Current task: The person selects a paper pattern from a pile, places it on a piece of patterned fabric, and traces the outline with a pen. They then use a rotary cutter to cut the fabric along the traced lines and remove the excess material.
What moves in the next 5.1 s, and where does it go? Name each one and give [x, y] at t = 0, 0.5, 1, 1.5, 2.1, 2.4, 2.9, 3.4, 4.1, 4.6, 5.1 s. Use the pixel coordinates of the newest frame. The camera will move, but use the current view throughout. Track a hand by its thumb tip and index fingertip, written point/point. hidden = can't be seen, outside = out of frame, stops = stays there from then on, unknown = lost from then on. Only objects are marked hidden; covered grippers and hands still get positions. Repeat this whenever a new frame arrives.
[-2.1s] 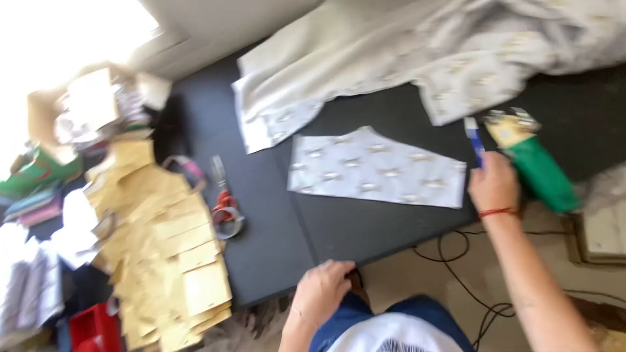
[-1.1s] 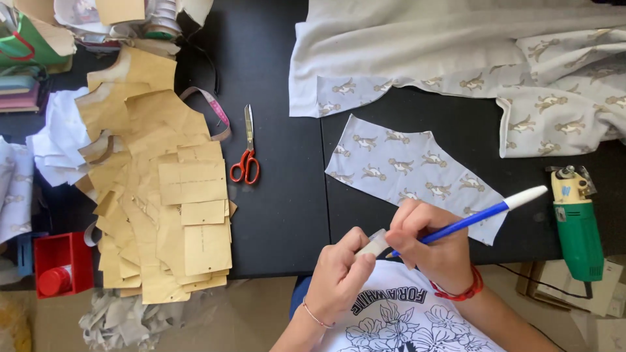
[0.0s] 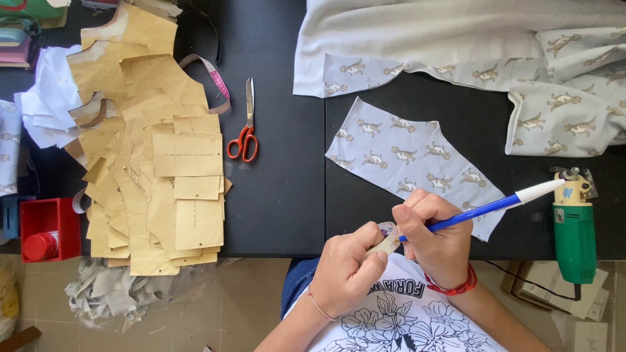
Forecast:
blue pen with white cap: [481, 210] [496, 227] [411, 259] [409, 196] [404, 130] [437, 156] [370, 176] [246, 179] [263, 201] [267, 201] [311, 191]
roll of masking tape: [384, 240] [375, 227] [351, 216] [254, 172] [266, 186] stops
cut piece of printed fabric: [411, 159] [411, 159] [411, 159] [411, 159] [411, 159] [406, 167] [326, 182] outside outside outside outside
left hand: [380, 253]/[370, 260] [372, 240]/[363, 246] [356, 209]/[355, 191] [272, 168]/[274, 160] [362, 201]/[351, 184] [398, 188]/[388, 184] [274, 254]/[270, 182] outside outside outside outside
right hand: [399, 208]/[410, 234] [425, 210]/[425, 212] [376, 209]/[376, 212] [383, 168]/[384, 169] [400, 133]/[409, 117] [430, 161]/[445, 159] [324, 183]/[332, 131] [199, 165]/[203, 148] [230, 189]/[231, 178] [247, 190]/[248, 183] [319, 203]/[324, 203]

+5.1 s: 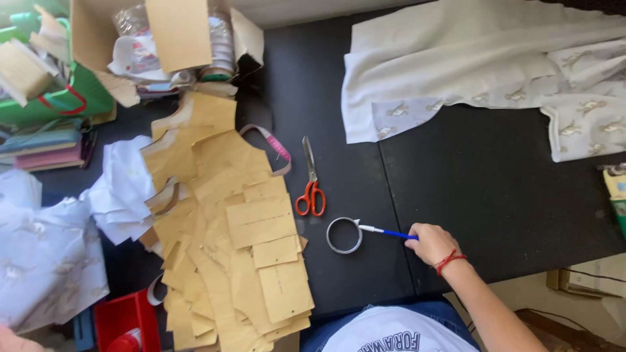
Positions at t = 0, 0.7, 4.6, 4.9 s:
blue pen with white cap: [391, 233] [403, 242] stops
large printed fabric: [489, 73] [569, 49] [467, 125] [455, 128]
left hand: [7, 321]/[29, 318] [411, 128]/[402, 127] [350, 129]/[350, 125] [343, 119]/[336, 121]
right hand: [407, 244]/[410, 242] [599, 207]/[590, 201] [563, 17]/[553, 31] [543, 19]/[539, 25]

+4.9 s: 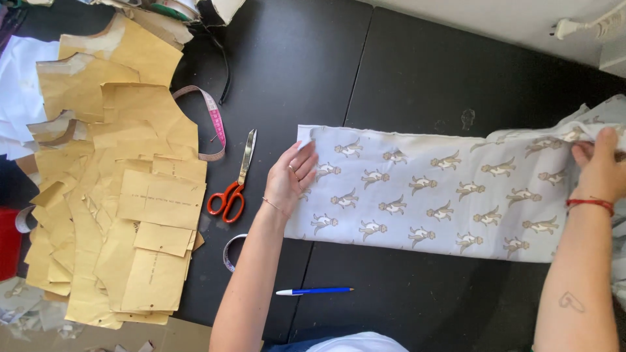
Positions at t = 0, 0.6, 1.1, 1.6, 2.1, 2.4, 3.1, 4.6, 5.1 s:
blue pen with white cap: [315, 290] [309, 290] [304, 290] [217, 291] [208, 264] [198, 267] [217, 246] [229, 253] [230, 249]
large printed fabric: [445, 194] [439, 185] [395, 177] stops
bunch of paper patterns topped by rectangles: [156, 223] [156, 223] [156, 223] [156, 223] [156, 223] [156, 223] [226, 214] [235, 207] [246, 217]
long curved paper pattern: hidden hidden hidden hidden hidden hidden [121, 242] [110, 258] [121, 241]
left hand: [299, 148]/[298, 141] [332, 223]/[322, 195] [147, 293]/[137, 288] [142, 276]/[139, 272] [104, 276]/[75, 266] [101, 273]/[88, 270] [116, 287]/[115, 272] [178, 286]/[175, 257] [141, 295]/[127, 268]
right hand: [608, 133]/[600, 135] [376, 235]/[387, 209] [319, 300]/[326, 295] [195, 270]/[208, 293] [183, 259]/[191, 242] [175, 266]/[182, 248] [191, 261]/[205, 246] [218, 248]/[224, 262] [218, 250]/[223, 258]

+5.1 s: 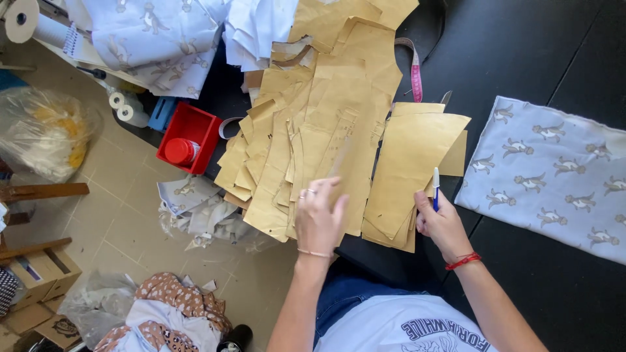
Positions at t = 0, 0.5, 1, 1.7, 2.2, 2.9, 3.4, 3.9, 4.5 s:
blue pen with white cap: [436, 191] [456, 192] [451, 198] [555, 224] outside [623, 162] [613, 177] [550, 200] [452, 197]
bunch of paper patterns topped by rectangles: [411, 174] [418, 113] stops
long curved paper pattern: [347, 156] [414, 188] [412, 190] [406, 180] stops
paper sleeve pattern marked L: hidden [347, 181] [360, 178] [471, 212] [507, 245] [543, 167] [531, 167] [524, 132] [399, 176]
wide creased paper pattern: hidden hidden [338, 168] [338, 168] [338, 168] [338, 168] [338, 168] [338, 168] [348, 133]
left hand: [351, 209]/[342, 183] [323, 204]/[303, 186] [351, 208]/[347, 201] [446, 210]/[449, 204] [474, 222]/[466, 215] [491, 238]/[482, 234] [402, 202]/[399, 200] [325, 194]/[300, 177] [358, 195]/[346, 191]
right hand: [420, 189]/[414, 199] [432, 182]/[426, 188] [417, 197]/[423, 197] [512, 211]/[539, 184] [582, 236]/[601, 236] [617, 161]/outside [593, 179]/[603, 179] [512, 194]/[528, 185] [433, 204]/[443, 204]

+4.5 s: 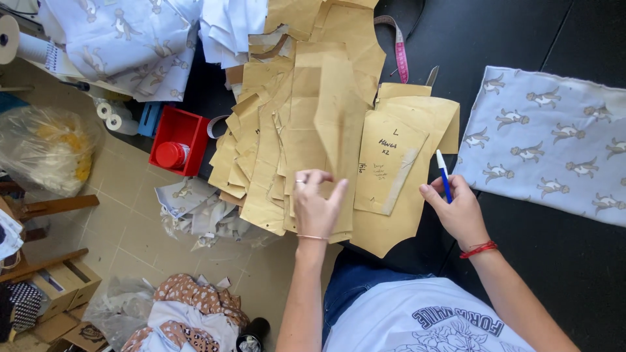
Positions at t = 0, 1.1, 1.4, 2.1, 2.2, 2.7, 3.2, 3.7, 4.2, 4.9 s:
blue pen with white cap: [444, 178] [443, 180] [442, 187] [451, 174] [456, 171] [439, 173] [424, 173] [446, 170] [451, 170] [460, 171]
wide creased paper pattern: [333, 122] [414, 136] [419, 137] [418, 139] [421, 139] [483, 99] stops
bunch of long paper trouser patterns: [305, 108] [305, 108] [332, 135] [345, 121] [353, 115] [364, 104] [379, 114] [411, 119] [419, 131] [408, 138]
paper sleeve pattern marked 6: hidden hidden hidden [329, 121] [329, 121] [329, 121] [329, 121] [329, 121] [329, 121] [326, 135]
left hand: [346, 185]/[334, 182] [377, 203]/[367, 191] [314, 189]/[293, 175] [326, 182]/[322, 170] [357, 192]/[350, 179] [358, 195]/[333, 183] [366, 197]/[358, 167] [368, 199]/[357, 168] [356, 201]/[356, 178] [329, 188]/[303, 169]
right hand: [425, 186]/[436, 185] [452, 163]/[432, 174] [420, 179]/[430, 175] [424, 180]/[439, 177] [427, 179]/[446, 182] [408, 186]/[425, 178] [391, 194]/[413, 181] [413, 181]/[433, 179] [419, 172]/[438, 173] [435, 180]/[449, 172]

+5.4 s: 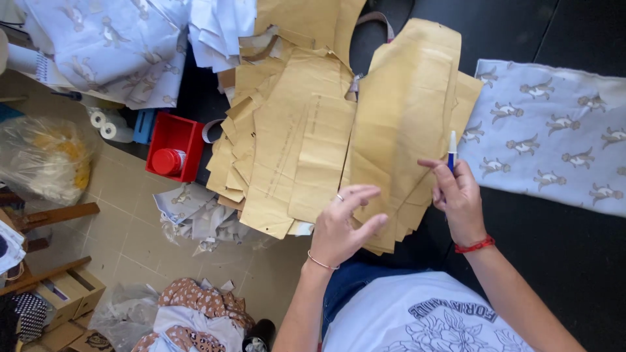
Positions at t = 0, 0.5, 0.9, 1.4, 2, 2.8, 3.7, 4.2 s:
blue pen with white cap: [451, 156] [437, 165] [418, 167] [442, 160] [437, 162] [455, 145] [430, 171] [429, 173]
paper sleeve pattern marked 6: [406, 137] [402, 153] [396, 151] [443, 111] [443, 111] [443, 111] [443, 111] hidden
long tapered paper pattern: [284, 147] [284, 144] [300, 152] [376, 159] [376, 159] [376, 159] [376, 159] hidden
small taped paper sleeve pattern: hidden hidden hidden [304, 122] [320, 125] [375, 182] hidden hidden
paper bodice pattern marked M: hidden hidden hidden [258, 144] [258, 144] [275, 151] [396, 141] [379, 148]
left hand: [371, 208]/[369, 187] [277, 181]/[255, 172] [302, 193]/[295, 176] [263, 178]/[236, 166] [292, 175]/[284, 171] [292, 184]/[252, 170] [390, 209]/[385, 195] [307, 175]/[297, 162]
right hand: [437, 165]/[433, 169] [419, 181]/[426, 169] [408, 177]/[414, 165] [425, 170]/[432, 167] [421, 169]/[427, 164] [428, 154]/[442, 143] [406, 181]/[417, 175] [407, 178]/[419, 181]

